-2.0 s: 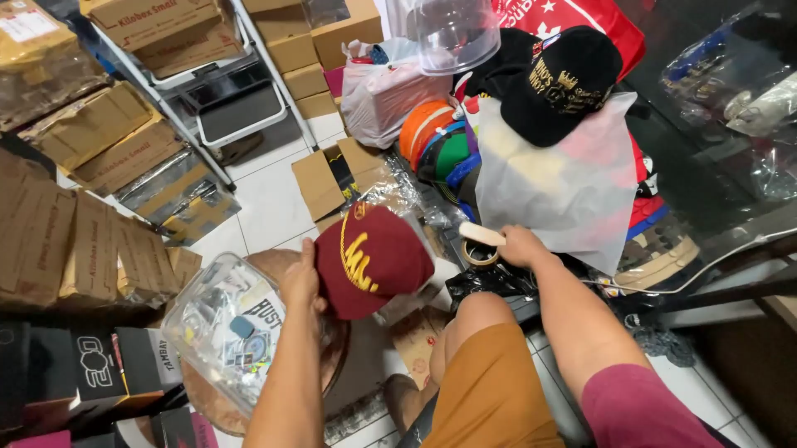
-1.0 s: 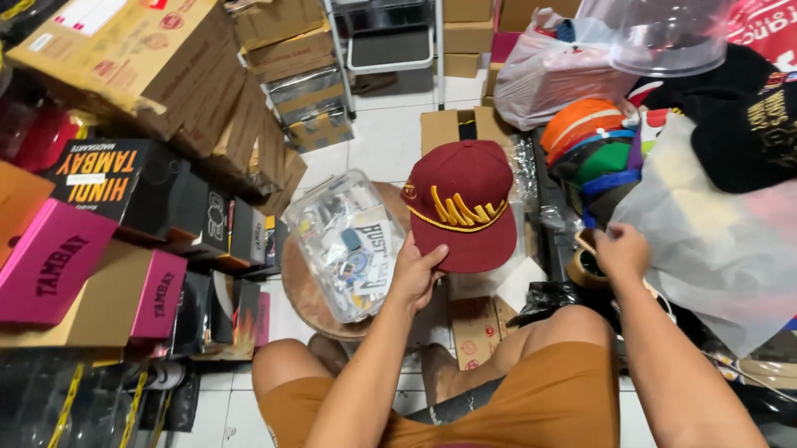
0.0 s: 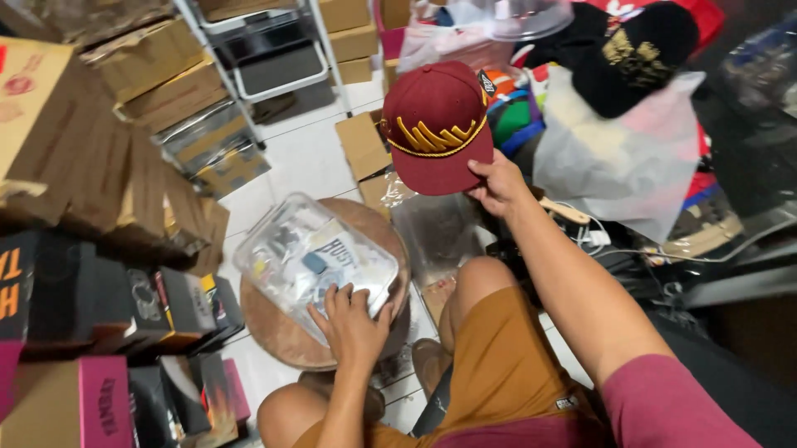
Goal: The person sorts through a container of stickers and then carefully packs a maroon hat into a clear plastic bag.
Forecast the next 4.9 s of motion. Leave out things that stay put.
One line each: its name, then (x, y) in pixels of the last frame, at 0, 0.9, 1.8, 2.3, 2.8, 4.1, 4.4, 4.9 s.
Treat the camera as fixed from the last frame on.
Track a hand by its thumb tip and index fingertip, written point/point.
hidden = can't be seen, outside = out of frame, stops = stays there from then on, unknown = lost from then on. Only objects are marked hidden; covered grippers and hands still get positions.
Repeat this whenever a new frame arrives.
maroon cap with yellow lettering: (437, 127) (613, 75) (600, 101) (593, 108) stops
clear plastic sticker container: (316, 265) (309, 270) (308, 275) (315, 273) (322, 271) (359, 281) (368, 280) (371, 270)
clear plastic lid with blue tab: (315, 261) (308, 270) (309, 269) (314, 268) (318, 267) (162, 291) (184, 322) (308, 320)
pile of assorted stickers: (324, 268) (312, 274) (311, 273) (321, 276) (331, 276) (367, 279) (378, 278) (383, 268)
left hand: (387, 307)/(367, 298) (394, 276)/(359, 258) (394, 279)/(358, 257) (391, 302)/(368, 289) (379, 304)/(378, 305) (85, 319)/(74, 319) (118, 380)/(112, 379) (269, 336)/(253, 329)
right hand: (469, 162)/(471, 146) (616, 97)/(636, 91) (612, 136)/(638, 127) (559, 111)/(561, 101) (413, 294)/(407, 274) (417, 277)/(432, 278) (424, 285)/(444, 286) (420, 265)/(441, 263)

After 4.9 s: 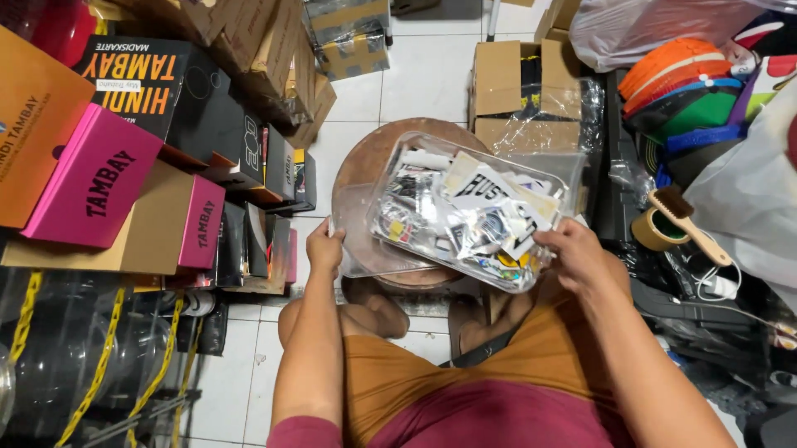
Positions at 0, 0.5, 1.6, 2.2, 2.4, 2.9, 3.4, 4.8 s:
clear plastic sticker container: (473, 212) (433, 215) stops
clear plastic lid with blue tab: (380, 230) (421, 258) hidden hidden hidden hidden hidden hidden
pile of assorted stickers: (477, 214) (435, 215) (444, 214) (437, 210) (439, 209) (441, 215) (439, 216) (435, 223)
left hand: (342, 228)/(330, 216) (328, 229)/(309, 216) (436, 259)/(431, 198) (417, 218)/(421, 201) (413, 214)/(425, 193) (447, 258)/(429, 223) (445, 258)/(440, 216) (459, 250)/(424, 195)
right hand: (528, 229)/(553, 237) (495, 205)/(513, 214) (480, 236)/(476, 198) (470, 203)/(470, 181) (480, 209)/(472, 186) (493, 242)/(472, 225) (463, 218)/(465, 202) (443, 215)/(456, 188)

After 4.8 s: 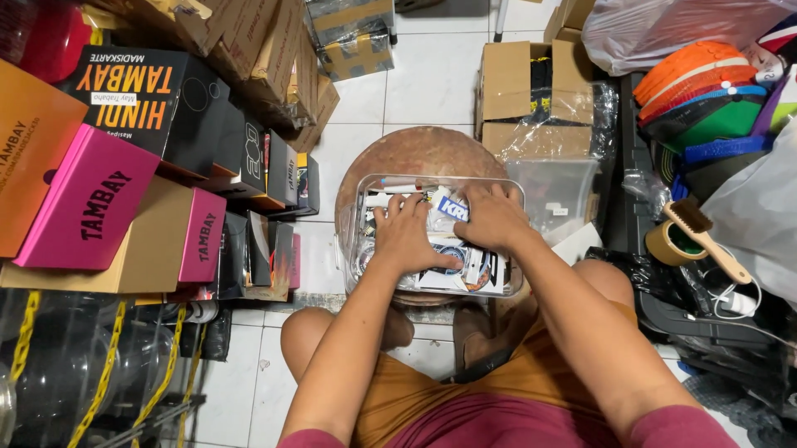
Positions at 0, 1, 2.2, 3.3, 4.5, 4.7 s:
left hand: (467, 268)/(430, 207) (463, 266)/(422, 224) (458, 262)/(429, 235) (460, 264)/(429, 233) (457, 289)/(440, 262) (464, 285)/(443, 255)
right hand: (450, 227)/(463, 199) (453, 229)/(448, 205) (451, 218)/(448, 210) (462, 217)/(447, 206) (395, 226)/(389, 222) (387, 219)/(390, 221)

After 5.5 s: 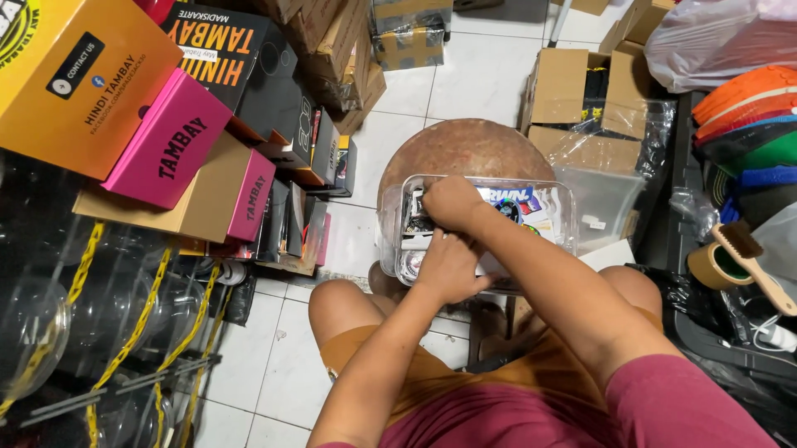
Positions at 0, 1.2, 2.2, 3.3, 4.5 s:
clear plastic sticker container: (486, 234) (486, 234) (480, 237) (469, 214) (474, 216)
left hand: (501, 274)/(485, 245) (511, 261)/(500, 227) (494, 233)/(486, 236) (478, 213)/(469, 215) (391, 216)/(394, 218)
right hand: (434, 199)/(438, 207) (532, 261)/(524, 255) (550, 260)/(562, 218) (594, 232)/(591, 200) (547, 240)/(552, 207)

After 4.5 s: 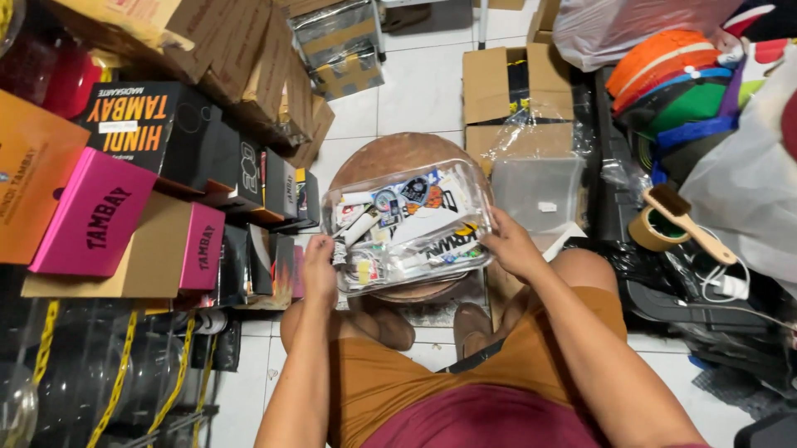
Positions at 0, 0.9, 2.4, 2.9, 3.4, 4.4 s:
clear plastic sticker container: (408, 228) (407, 207) (328, 188) (393, 210) (402, 217) (403, 220)
clear plastic lid with blue tab: (417, 280) (417, 280) (443, 229) (628, 87) (498, 105) (398, 202)
pile of assorted stickers: (411, 227) (409, 207) (331, 189) (394, 209) (402, 217) (402, 216)
left hand: (329, 243)/(334, 244) (312, 225)/(302, 224) (281, 262)/(285, 239) (338, 266)/(334, 256) (322, 239)/(307, 258) (309, 219)/(309, 213)
right hand: (477, 238)/(478, 205) (475, 223)/(475, 193) (518, 222)/(516, 219) (690, 168)/(699, 171) (588, 166)/(589, 162) (493, 165)/(486, 145)

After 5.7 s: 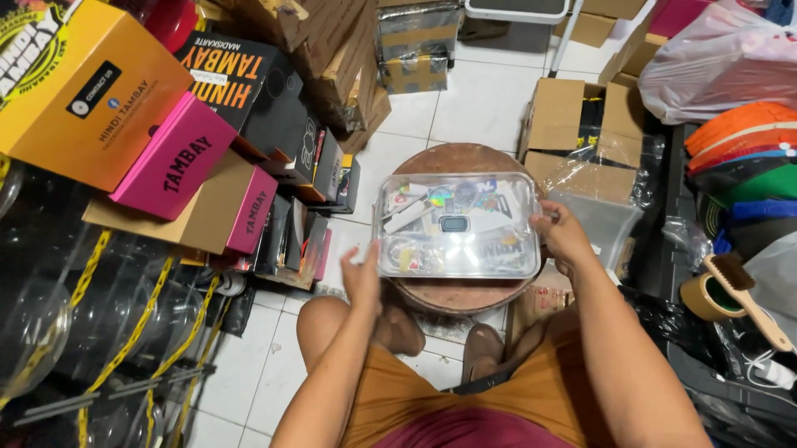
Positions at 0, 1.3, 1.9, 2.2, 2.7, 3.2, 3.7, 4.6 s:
clear plastic sticker container: (457, 229) (418, 269) (251, 382) (206, 380) (225, 370) (243, 352) (260, 339) (235, 369)
clear plastic lid with blue tab: (456, 224) (409, 275) (226, 390) (182, 390) (213, 375) (236, 353) (258, 338) (235, 366)
pile of assorted stickers: (457, 229) (419, 271) (256, 382) (207, 381) (225, 370) (243, 352) (260, 339) (235, 369)
left hand: (376, 240)/(356, 248) (397, 306)/(381, 287) (243, 427)/(258, 420) (221, 425)/(241, 420) (256, 369)/(274, 362) (269, 340)/(282, 347) (306, 330)/(308, 326) (345, 252)/(347, 252)
right hand: (533, 217)/(540, 205) (474, 303)/(484, 266) (300, 387)/(324, 346) (258, 383)/(274, 331) (322, 327)/(318, 305) (388, 290)/(386, 279) (400, 303)/(399, 294) (526, 383)/(524, 370)

